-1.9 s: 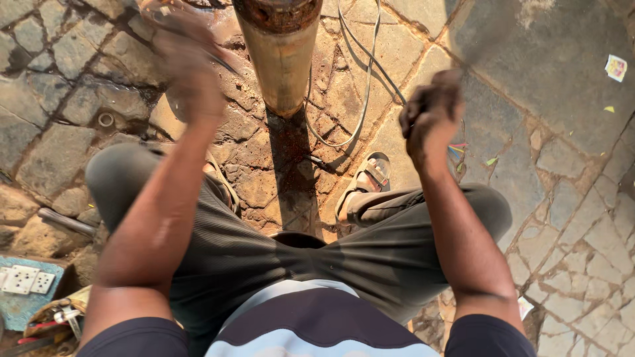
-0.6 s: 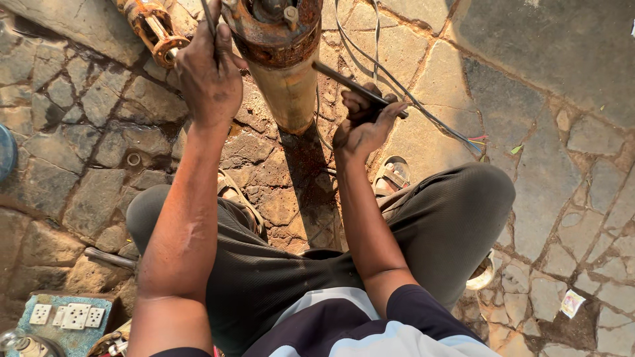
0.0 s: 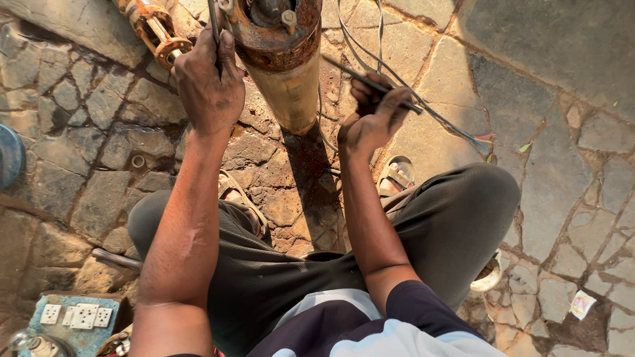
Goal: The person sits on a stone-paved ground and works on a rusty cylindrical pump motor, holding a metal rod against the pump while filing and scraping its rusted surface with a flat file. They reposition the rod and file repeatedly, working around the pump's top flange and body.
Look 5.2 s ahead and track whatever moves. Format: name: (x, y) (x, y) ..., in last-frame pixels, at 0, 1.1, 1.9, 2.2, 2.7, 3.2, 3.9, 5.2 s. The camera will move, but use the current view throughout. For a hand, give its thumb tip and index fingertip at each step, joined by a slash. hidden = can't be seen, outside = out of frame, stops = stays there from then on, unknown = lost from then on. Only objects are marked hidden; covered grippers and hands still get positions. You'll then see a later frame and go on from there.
flat metal file: (371, 84) (328, 88) (342, 88) (360, 68) (384, 55) (386, 56) (377, 55) (328, 82)
left hand: (226, 31)/(228, 38) (226, 31)/(228, 38) (227, 31)/(231, 49) (229, 30)/(232, 35) (228, 30)/(230, 46) (227, 32)/(229, 46) (228, 29)/(231, 51) (229, 25)/(236, 42)
right hand: (403, 92)/(383, 81) (369, 86)/(354, 85) (376, 80)/(360, 81) (400, 60)/(379, 59) (414, 54)/(394, 48) (403, 49)/(383, 45) (385, 56)/(371, 51) (341, 66)/(332, 69)

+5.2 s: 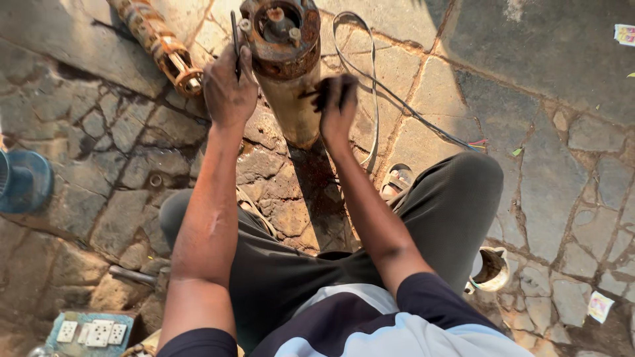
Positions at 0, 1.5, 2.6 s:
thin metal rod: (236, 45) (328, 112) (311, 140)
flat metal file: (327, 91) (371, 189) (332, 199)
left hand: (242, 44)/(247, 60) (336, 110)/(336, 106) (304, 118)/(313, 110)
right hand: (338, 76)/(330, 80) (376, 200)/(375, 181) (341, 196)/(346, 199)

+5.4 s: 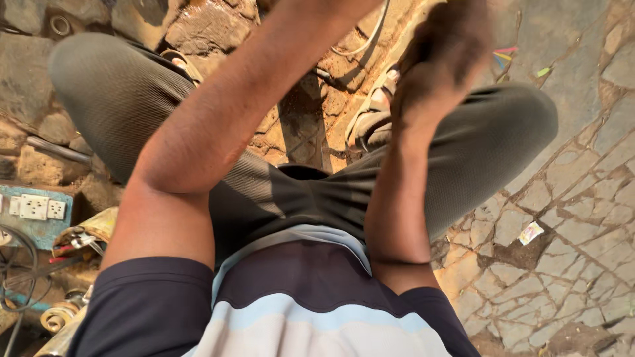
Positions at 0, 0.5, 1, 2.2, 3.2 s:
flat metal file: (437, 35) outside outside outside outside
right hand: (484, 33)/(435, 57) outside outside outside outside

